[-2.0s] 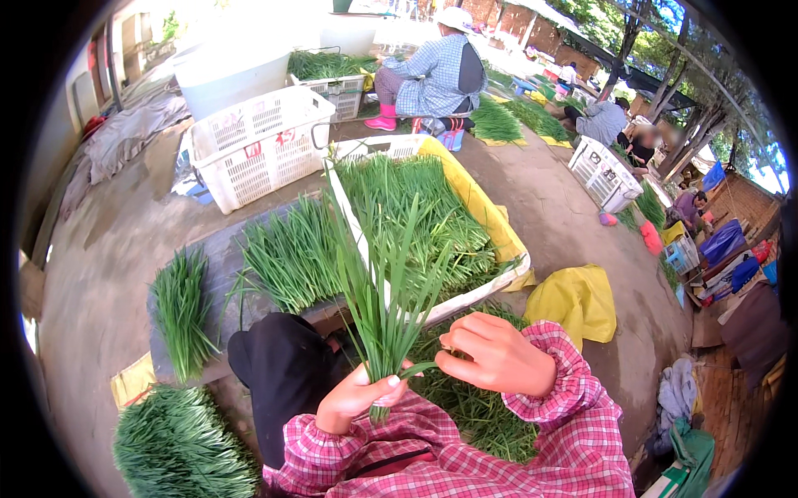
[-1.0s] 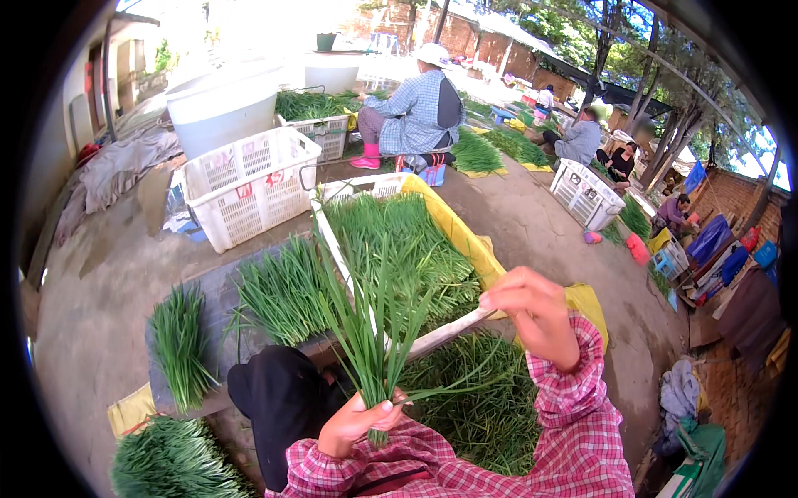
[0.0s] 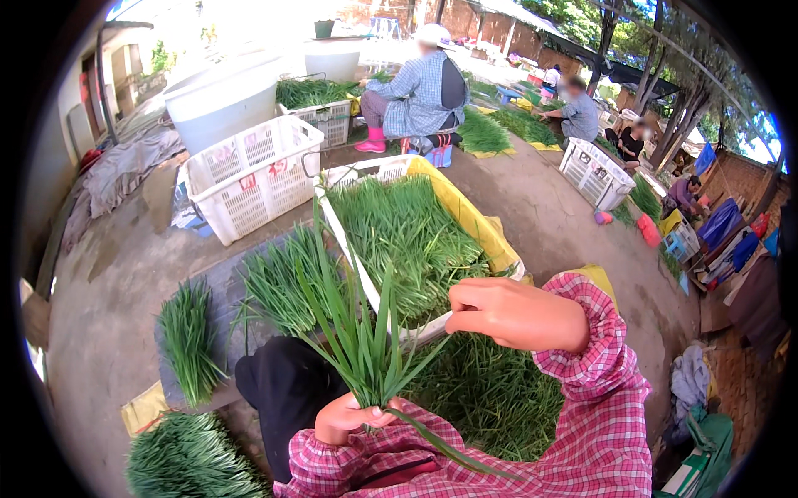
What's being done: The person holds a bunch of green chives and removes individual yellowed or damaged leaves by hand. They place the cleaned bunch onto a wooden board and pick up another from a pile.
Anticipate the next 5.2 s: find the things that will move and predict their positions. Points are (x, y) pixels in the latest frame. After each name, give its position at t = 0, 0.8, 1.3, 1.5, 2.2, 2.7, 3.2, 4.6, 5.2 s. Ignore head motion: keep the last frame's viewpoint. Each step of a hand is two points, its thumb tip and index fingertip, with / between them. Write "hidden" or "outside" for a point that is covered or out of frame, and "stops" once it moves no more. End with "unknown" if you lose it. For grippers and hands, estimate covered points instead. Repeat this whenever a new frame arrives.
bunch of green chives: (364, 355) (379, 360) (386, 355) (409, 363) (479, 414) (473, 424) (475, 424) (332, 380) (311, 395)
left hand: (377, 411)/(400, 412) (383, 416)/(406, 419) (385, 411)/(407, 410) (397, 413)/(416, 411) (420, 434)/(430, 415) (420, 438)/(432, 420) (421, 438)/(429, 422) (296, 400)/(299, 369) (285, 410)/(284, 386)
right hand: (479, 331)/(465, 328) (415, 339)/(407, 332) (449, 337)/(423, 332) (451, 341)/(427, 338) (485, 324)/(468, 309) (513, 362)/(475, 374) (495, 381)/(460, 392) (474, 427)/(457, 419) (362, 389)/(346, 370)

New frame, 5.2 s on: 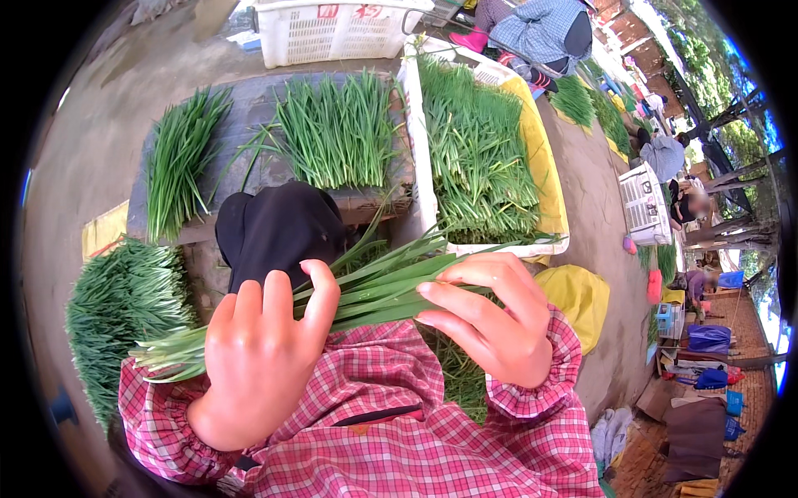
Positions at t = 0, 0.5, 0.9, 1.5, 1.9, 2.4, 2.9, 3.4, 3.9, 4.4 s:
bunch of green chives: (343, 299) (303, 293) (300, 295) (305, 308) (301, 315) (296, 317) (289, 338) (288, 373) (293, 400) (299, 403)
left hand: (288, 308)/(304, 272) (263, 298)/(273, 267) (253, 300)/(263, 270) (255, 308)/(266, 277) (246, 317)/(256, 288) (230, 322)/(237, 292) (210, 333)/(208, 297) (222, 342)/(204, 317) (236, 363)/(210, 337) (234, 357)/(231, 348)
right hand: (429, 321)/(433, 289) (374, 300)/(368, 281) (390, 302)/(395, 293) (402, 319)/(410, 308) (390, 323)/(375, 310) (519, 303)/(522, 299) (493, 282)/(491, 271) (452, 313)/(464, 291) (403, 344)/(407, 312) (394, 363)/(393, 349)

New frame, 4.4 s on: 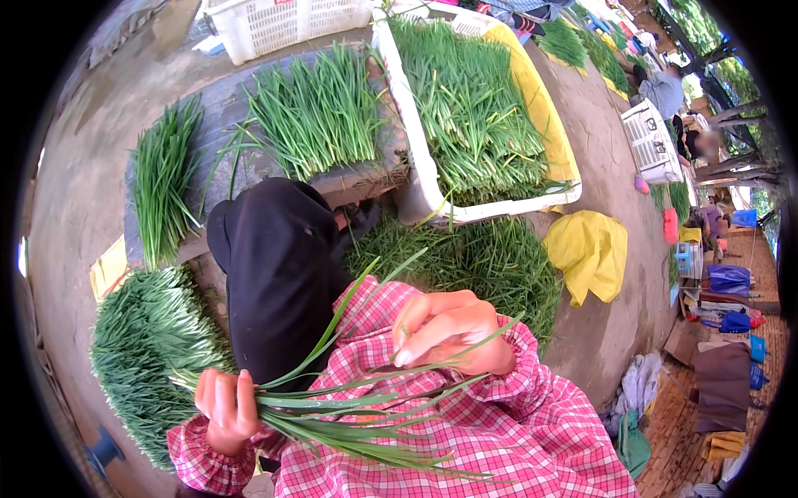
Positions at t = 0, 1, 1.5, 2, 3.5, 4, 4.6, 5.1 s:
bunch of green chives: (318, 411) (301, 351) (304, 357) (307, 358) hidden (125, 238) (548, 256) (569, 271)
left hand: (246, 376)/(240, 370) (232, 369)/(224, 338) (236, 370)/(226, 345) (240, 372)/(234, 343) unknown
right hand: (404, 364)/(400, 352) (455, 274)/(444, 257) (444, 323)/(448, 301) (425, 364)/(406, 357) (451, 312)/(447, 310) (571, 310)/(521, 223) (552, 374)/(433, 238) (553, 349)/(425, 235)

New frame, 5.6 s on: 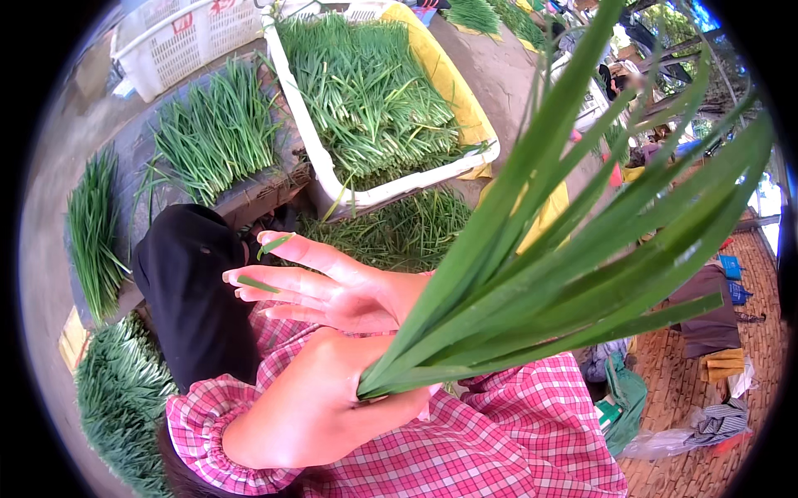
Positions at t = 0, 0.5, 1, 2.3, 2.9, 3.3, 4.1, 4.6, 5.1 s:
bunch of green chives: (511, 280) (521, 307) (475, 267) (44, 282) (206, 254) (221, 363) (89, 251) hidden hidden
left hand: (425, 401)/(437, 372) (410, 394)/(426, 361) (416, 375)/(432, 345) (98, 332)/(102, 310) (166, 311)/(156, 248) (173, 382)/(157, 337) (86, 265)/(75, 272) (89, 268)/(82, 280) (87, 288)/(90, 293)
right hand: (417, 350)/(267, 225) (387, 370)/(259, 236) (379, 332)/(260, 227) (441, 262)/(399, 200) (400, 257)/(379, 210) (381, 250)/(368, 211) (351, 239)/(353, 218) (334, 239)/(331, 232) (361, 238)/(349, 230)

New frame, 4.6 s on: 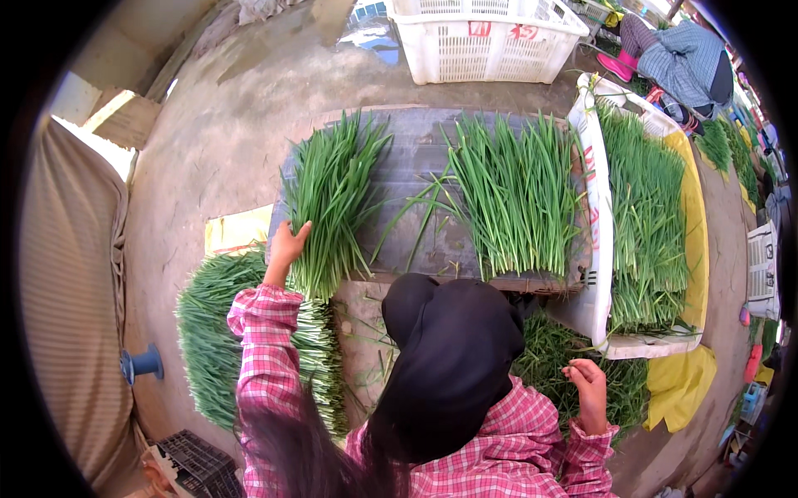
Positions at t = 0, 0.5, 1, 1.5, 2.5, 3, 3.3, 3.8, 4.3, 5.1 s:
left hand: (309, 223)/(290, 222) (290, 230)/(288, 232) (289, 232)/(278, 234) (296, 235)/(284, 237) (275, 248)/(267, 244) (259, 264)/(257, 252) (265, 271)/(268, 255) (518, 281)/(512, 256) (554, 279)/(567, 246) (555, 285)/(572, 258)
right hand: (573, 371)/(573, 362) (591, 384)/(588, 372) (581, 376)/(579, 363) (566, 376)/(563, 370) (545, 243)/(564, 246) (553, 242)/(567, 250) (562, 236)/(574, 236) (568, 239)/(573, 237) (574, 239)/(578, 238) (577, 239)/(579, 244)

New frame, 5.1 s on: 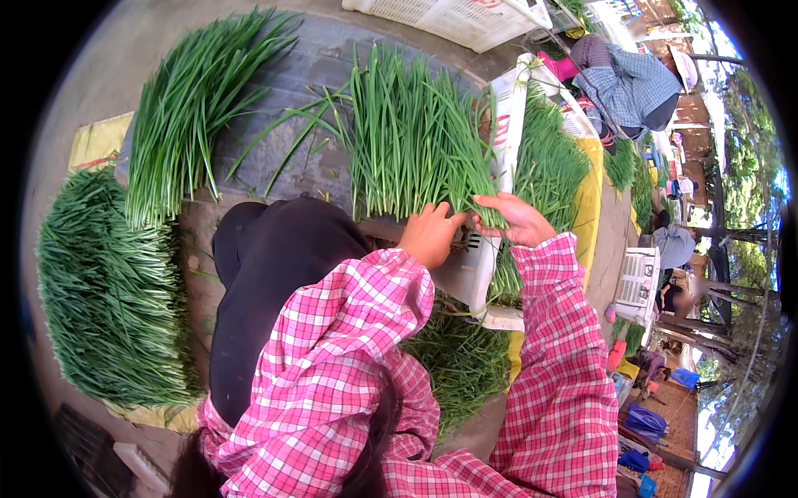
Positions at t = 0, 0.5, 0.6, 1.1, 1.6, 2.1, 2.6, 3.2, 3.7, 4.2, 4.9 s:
bunch of green chives: (466, 159) (499, 163) (527, 169) (562, 204) (553, 216) (590, 227) (566, 231) (568, 218) (417, 57) (226, 64) (66, 195)
left hand: (438, 240)/(463, 215) (433, 249)/(454, 218) (432, 251)/(451, 220) (482, 231)/(480, 236) (498, 247)/(480, 227) (469, 242)/(465, 217) (553, 306)/(560, 230) (587, 316)/(586, 222) (579, 80)/(571, 87) (277, 53)/(281, 82) unknown
right hand: (476, 197)/(475, 202) (527, 204)/(519, 212) (551, 210)/(538, 216) (576, 259)/(566, 261) (553, 274)/(544, 272) (571, 308)/(562, 306) (509, 345)/(508, 315) (452, 341)/(466, 296) (424, 301)/(460, 233) (436, 314)/(448, 288) (398, 292)/(421, 227)

